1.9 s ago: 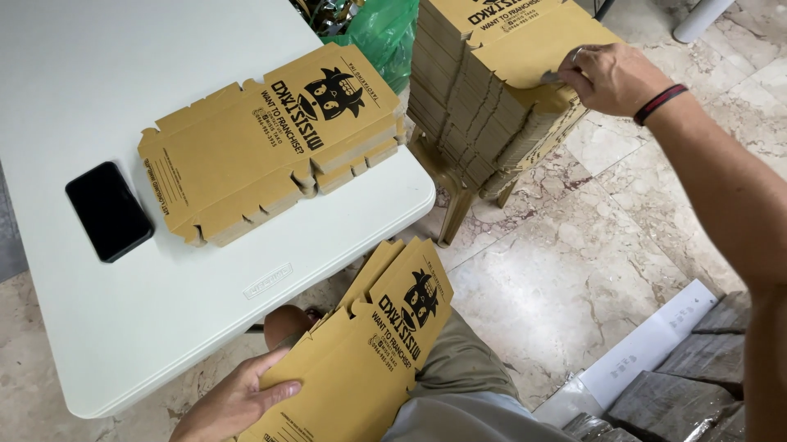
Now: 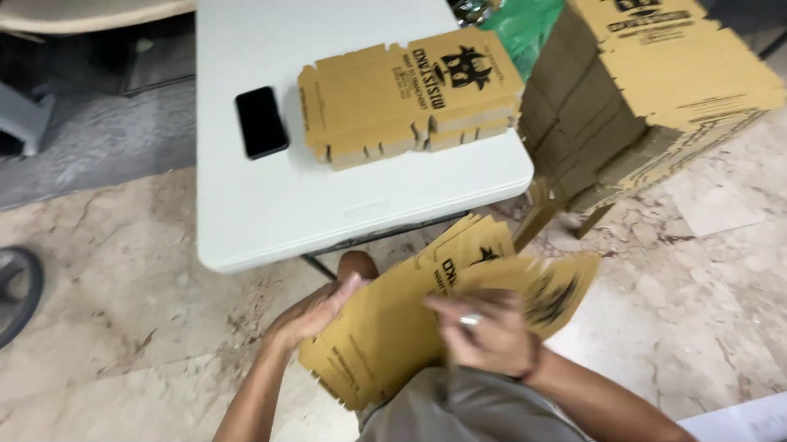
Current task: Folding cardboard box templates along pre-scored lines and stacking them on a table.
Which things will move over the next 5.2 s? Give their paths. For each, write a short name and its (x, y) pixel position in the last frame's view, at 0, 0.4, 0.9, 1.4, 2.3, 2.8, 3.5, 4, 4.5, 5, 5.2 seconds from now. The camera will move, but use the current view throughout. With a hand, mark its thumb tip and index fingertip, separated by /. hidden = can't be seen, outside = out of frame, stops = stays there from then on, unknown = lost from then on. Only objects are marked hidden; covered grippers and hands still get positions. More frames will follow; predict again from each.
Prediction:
bundle of printed cardboard box templates: (400, 313) (403, 317) (417, 320) (424, 330) (433, 277) (412, 62) (409, 87) (409, 84) (405, 90) stops
single printed cardboard box template: (529, 295) (421, 287) hidden hidden hidden hidden hidden hidden hidden hidden hidden
thick bundle of printed cardboard box templates: (676, 52) (676, 52) (676, 52) (676, 52) (676, 52) (676, 52) (676, 52) (676, 52) (676, 52) (665, 8) (661, 6)
left hand: (357, 277)/(363, 280) (343, 252)/(346, 262) (352, 345)/(385, 314) (306, 366)/(296, 335) (337, 325)/(336, 316) (296, 108)/(277, 77) (336, 154)/(287, 117) (341, 163)/(328, 152) (310, 167)/(294, 166) (280, 187)/(283, 193) (280, 187)/(281, 191)
right hand: (453, 312)/(435, 302) (314, 336)/(302, 335) (498, 285)/(499, 230) (527, 297)/(531, 282) (524, 279)/(521, 267) (535, 46)/(539, 21) (509, 55)/(541, 78) (498, 74)/(521, 82) (625, 35)/(640, 28) (745, 90)/(770, 90) (740, 84)/(772, 77)

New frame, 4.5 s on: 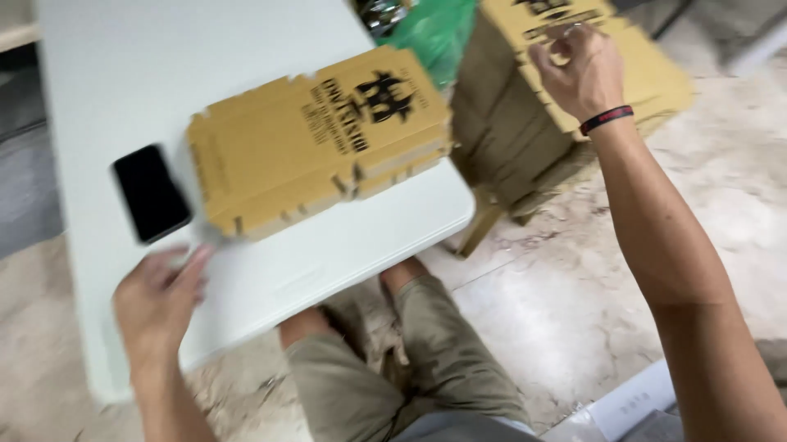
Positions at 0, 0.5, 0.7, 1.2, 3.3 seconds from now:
left hand: (212, 253)/(191, 251) (179, 279)/(186, 283) (179, 280)/(183, 282) (179, 281)/(183, 280) (589, 324)/(647, 307)
right hand: (534, 48)/(546, 40) (647, 91)/(667, 87) (644, 87)/(667, 75) (633, 81)/(656, 78) unknown

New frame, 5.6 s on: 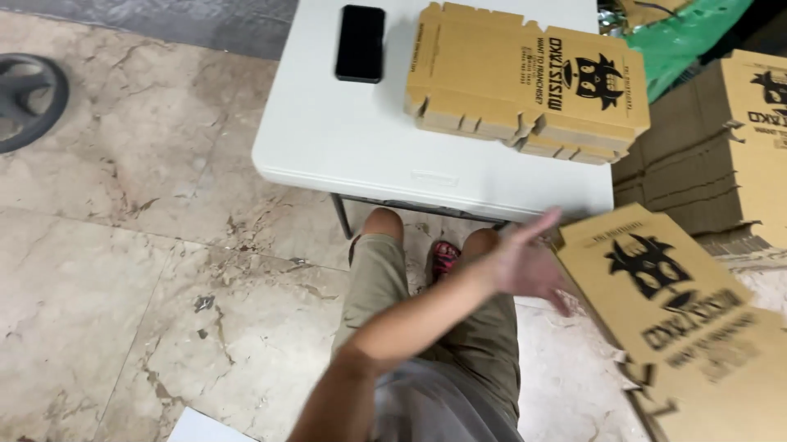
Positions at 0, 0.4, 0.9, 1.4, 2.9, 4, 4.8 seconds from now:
thick bundle of printed cardboard box templates: hidden (536, 299) (457, 301) (455, 301) (452, 295) (418, 306) (425, 314)
left hand: (549, 203)/(602, 250) (412, 270)/(421, 258) (355, 310)/(354, 285) (368, 295)/(350, 250) (381, 290)/(373, 281) (334, 288)/(345, 280) (340, 303)/(337, 283)

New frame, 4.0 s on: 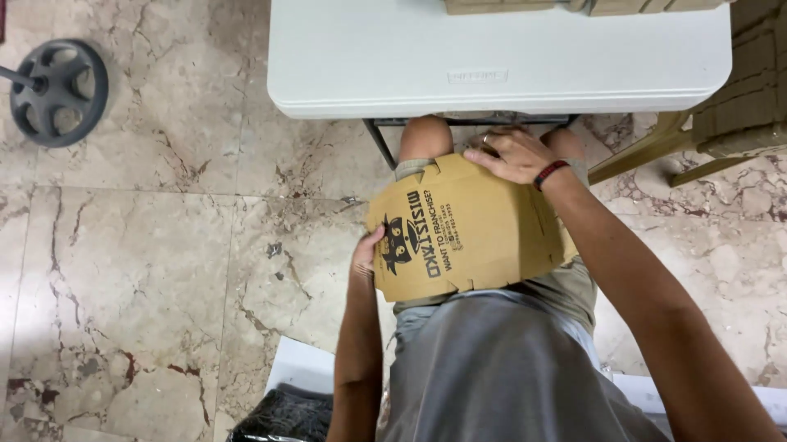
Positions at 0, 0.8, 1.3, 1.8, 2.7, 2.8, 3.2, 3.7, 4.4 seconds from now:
thick bundle of printed cardboard box templates: (473, 227) (482, 235) (486, 264) (472, 274) (480, 293) (479, 292) (479, 289) (477, 282) (482, 281)
left hand: (384, 221)/(395, 212) (393, 235)/(387, 216) (442, 166)/(446, 212) (418, 177)/(417, 221) (368, 221)/(390, 260) (367, 222)/(390, 260) (367, 223)/(390, 259) (370, 222)/(390, 256) (373, 214)/(393, 249)
right hand: (471, 154)/(480, 152) (484, 167)/(526, 173) (454, 223)/(490, 214) (422, 234)/(456, 222) (543, 308)/(542, 307) (540, 306)/(540, 305) (542, 291)/(530, 276) (545, 278)/(520, 254) (536, 288)/(515, 251)

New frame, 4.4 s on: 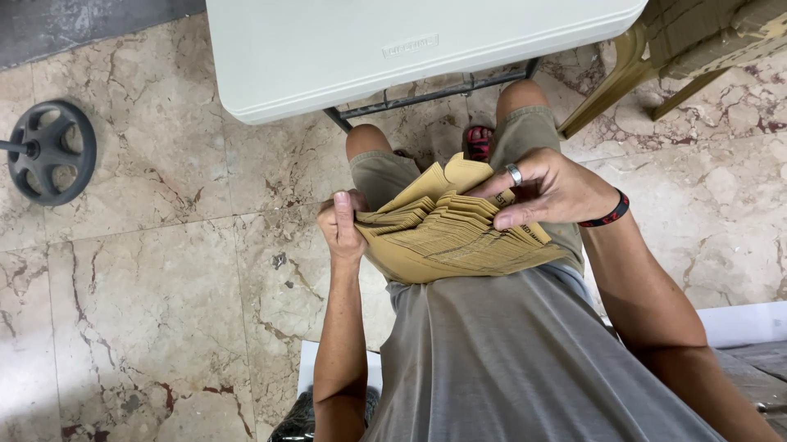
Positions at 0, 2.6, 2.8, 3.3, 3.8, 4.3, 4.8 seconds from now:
thick bundle of printed cardboard box templates: (449, 233) (444, 198) (440, 209) (433, 215) (438, 226) (442, 227) (444, 229)
left hand: (337, 192)/(366, 223) (356, 182)/(375, 194) (353, 182)/(393, 196) (349, 193)/(388, 206) (344, 201)/(383, 213) (344, 207)/(383, 220) (347, 207)/(381, 219)

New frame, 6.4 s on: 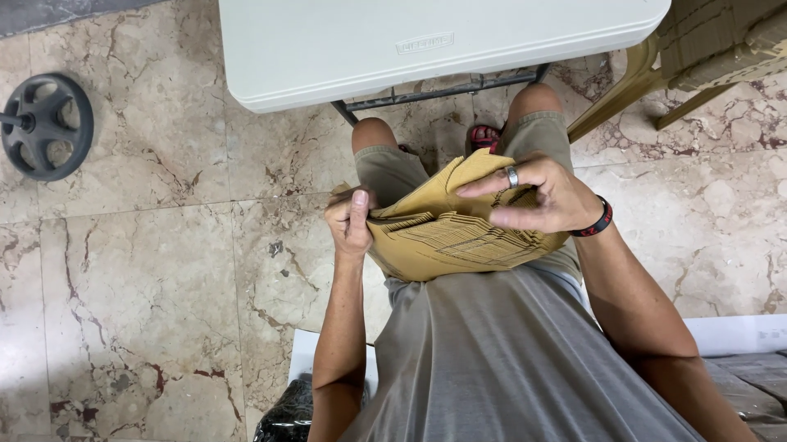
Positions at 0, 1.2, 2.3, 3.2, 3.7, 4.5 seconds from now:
right hand: (489, 223)/(463, 195) (483, 238)/(462, 196) (481, 198)/(457, 187) (472, 234)/(450, 192) (470, 229)/(450, 190) (458, 238)/(441, 199)

